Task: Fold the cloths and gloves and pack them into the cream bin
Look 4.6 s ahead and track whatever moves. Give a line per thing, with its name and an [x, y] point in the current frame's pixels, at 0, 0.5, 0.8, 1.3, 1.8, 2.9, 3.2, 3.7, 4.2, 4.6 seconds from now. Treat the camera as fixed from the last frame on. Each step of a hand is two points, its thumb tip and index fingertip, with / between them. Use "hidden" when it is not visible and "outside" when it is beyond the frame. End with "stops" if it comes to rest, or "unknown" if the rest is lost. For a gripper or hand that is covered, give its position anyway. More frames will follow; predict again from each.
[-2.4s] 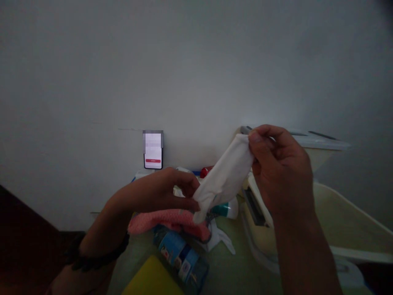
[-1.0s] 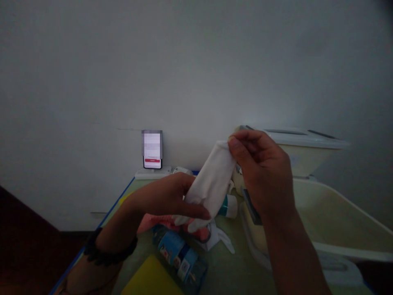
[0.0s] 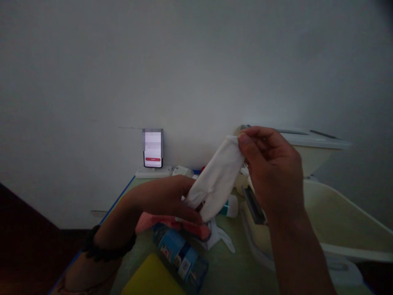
white glove: [217, 179] [218, 179] [216, 179] [202, 184] [190, 164] [196, 162] [198, 161] [201, 162] [201, 168] [205, 167]
left hand: [200, 224]/[201, 217] [209, 204]/[200, 214] [213, 203]/[213, 203] [207, 185]/[197, 197] [189, 158]/[197, 152] [199, 161]/[207, 154] [196, 153]/[204, 148] [199, 152]/[205, 148] [198, 151]/[202, 148] [199, 155]/[186, 153]
right hand: [240, 137]/[242, 136] [239, 138]/[241, 137] [230, 145]/[232, 143] [217, 158]/[217, 155] [209, 166]/[207, 164] [199, 168]/[199, 171] [201, 165]/[200, 172] [198, 171]/[198, 174] [214, 160]/[213, 165] [216, 154]/[217, 161]

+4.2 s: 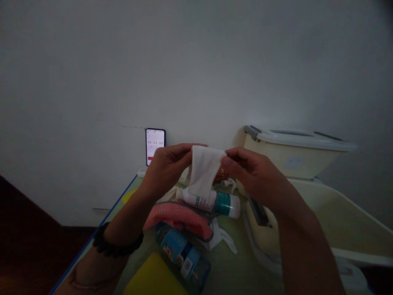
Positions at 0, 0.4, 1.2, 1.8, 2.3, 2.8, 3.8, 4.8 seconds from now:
left hand: [202, 151]/[206, 149] [202, 155]/[190, 153] [194, 147]/[197, 159] [204, 157]/[198, 152] [207, 169]/[209, 152] [204, 175]/[210, 154] [206, 178]/[201, 175] [203, 161]/[202, 161]
right hand: [218, 161]/[216, 166] [220, 155]/[220, 161] [219, 156]/[219, 160] [220, 156]/[226, 158] [213, 159]/[216, 154] [215, 160]/[218, 153] [213, 159]/[217, 150] [209, 170]/[212, 155]

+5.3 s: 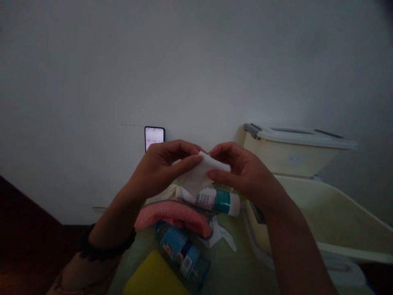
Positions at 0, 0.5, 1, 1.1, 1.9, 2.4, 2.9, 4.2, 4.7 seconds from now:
white glove: [200, 173] [202, 176] [208, 175] [206, 175] [210, 174] [211, 172] [214, 170] [201, 171] [198, 161]
left hand: [202, 159]/[202, 161] [201, 159]/[201, 158] [207, 173]/[198, 163] [206, 171]/[196, 162] [205, 172]/[199, 166] [205, 179]/[200, 179] [210, 183]/[214, 184] [209, 181]/[208, 183] [206, 170]/[205, 181]
right hand: [208, 174]/[211, 157] [208, 172]/[214, 161] [208, 162]/[215, 156] [208, 162]/[215, 157] [208, 161]/[217, 158] [210, 157]/[218, 150] [215, 155]/[221, 146] [203, 154]/[210, 151] [204, 151]/[198, 155]

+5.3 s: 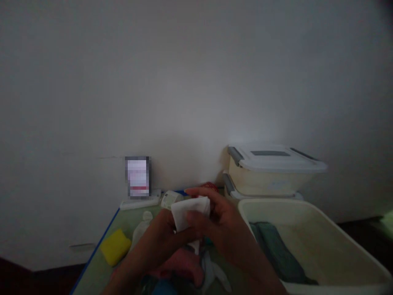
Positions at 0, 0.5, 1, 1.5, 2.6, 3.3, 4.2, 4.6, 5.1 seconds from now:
white glove: [187, 215] [275, 223] [298, 237] [295, 242] [284, 230] hidden [292, 241] stops
white glove: [213, 271] [213, 271] [213, 271] [213, 271] [213, 271] [213, 271] [211, 255] [184, 226] [195, 209]
left hand: [203, 229]/[202, 226] [270, 250]/[262, 235] [270, 232]/[268, 241] [270, 234]/[266, 248] [273, 240]/[270, 251] [236, 220]/[234, 222] [182, 243]/[182, 237] [179, 242]/[189, 221] [180, 213]/[184, 212]
right hand: [188, 214]/[185, 197] [273, 208]/[263, 201] [291, 226]/[280, 218] [284, 230]/[282, 225] [286, 235]/[283, 227] [274, 234]/[271, 238] [214, 266]/[207, 259] [174, 224]/[176, 232] [196, 196]/[191, 208]

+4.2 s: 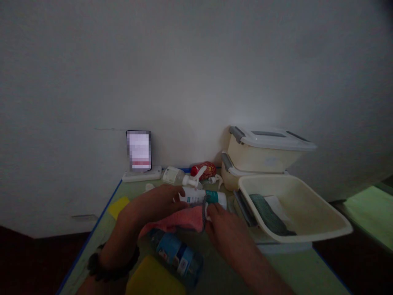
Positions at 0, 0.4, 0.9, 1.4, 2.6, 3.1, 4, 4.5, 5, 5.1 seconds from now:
white glove: [209, 216] [188, 190] [200, 172] [192, 168] [190, 163] [188, 190] [193, 189] [207, 190] [199, 202] [196, 203]
left hand: [187, 203]/[185, 201] [186, 200]/[194, 184] [189, 173]/[192, 173] [185, 164]/[184, 167] [173, 157]/[177, 156] [185, 169]/[186, 166] [186, 175]/[188, 177] [188, 176]/[185, 179] [185, 178]/[182, 180] [185, 176]/[186, 175]
right hand: [213, 222]/[207, 218] [181, 186]/[183, 191] [205, 159]/[200, 170] [192, 174]/[192, 156] [201, 158]/[216, 141] [192, 171]/[190, 170] [205, 180]/[201, 174] [214, 172]/[216, 180] [218, 177]/[222, 183] [209, 170]/[216, 178]

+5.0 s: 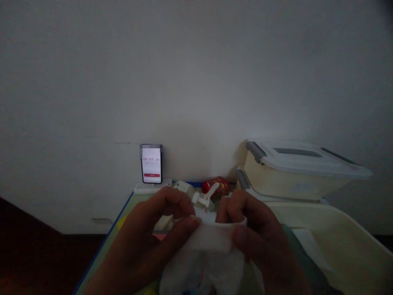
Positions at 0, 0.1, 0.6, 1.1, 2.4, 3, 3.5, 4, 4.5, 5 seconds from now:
white glove: [206, 253] [203, 250] [200, 238] [209, 222] [198, 228] [197, 229] [200, 232] [197, 230] stops
left hand: [190, 217]/[187, 221] [191, 212]/[192, 211] [194, 207]/[193, 218] [195, 210]/[194, 215] [191, 210]/[195, 204] [191, 211]/[194, 206] [197, 216]/[199, 214] [193, 216]/[194, 214] [193, 214]/[193, 214] [190, 210]/[193, 211]
right hand: [230, 233]/[236, 230] [220, 213]/[229, 218] [207, 220]/[214, 226] [220, 199]/[221, 206] [205, 214]/[204, 211] [206, 214]/[208, 208] [207, 216]/[213, 214] [209, 218]/[213, 214] [209, 218]/[214, 214] [206, 219]/[206, 209]

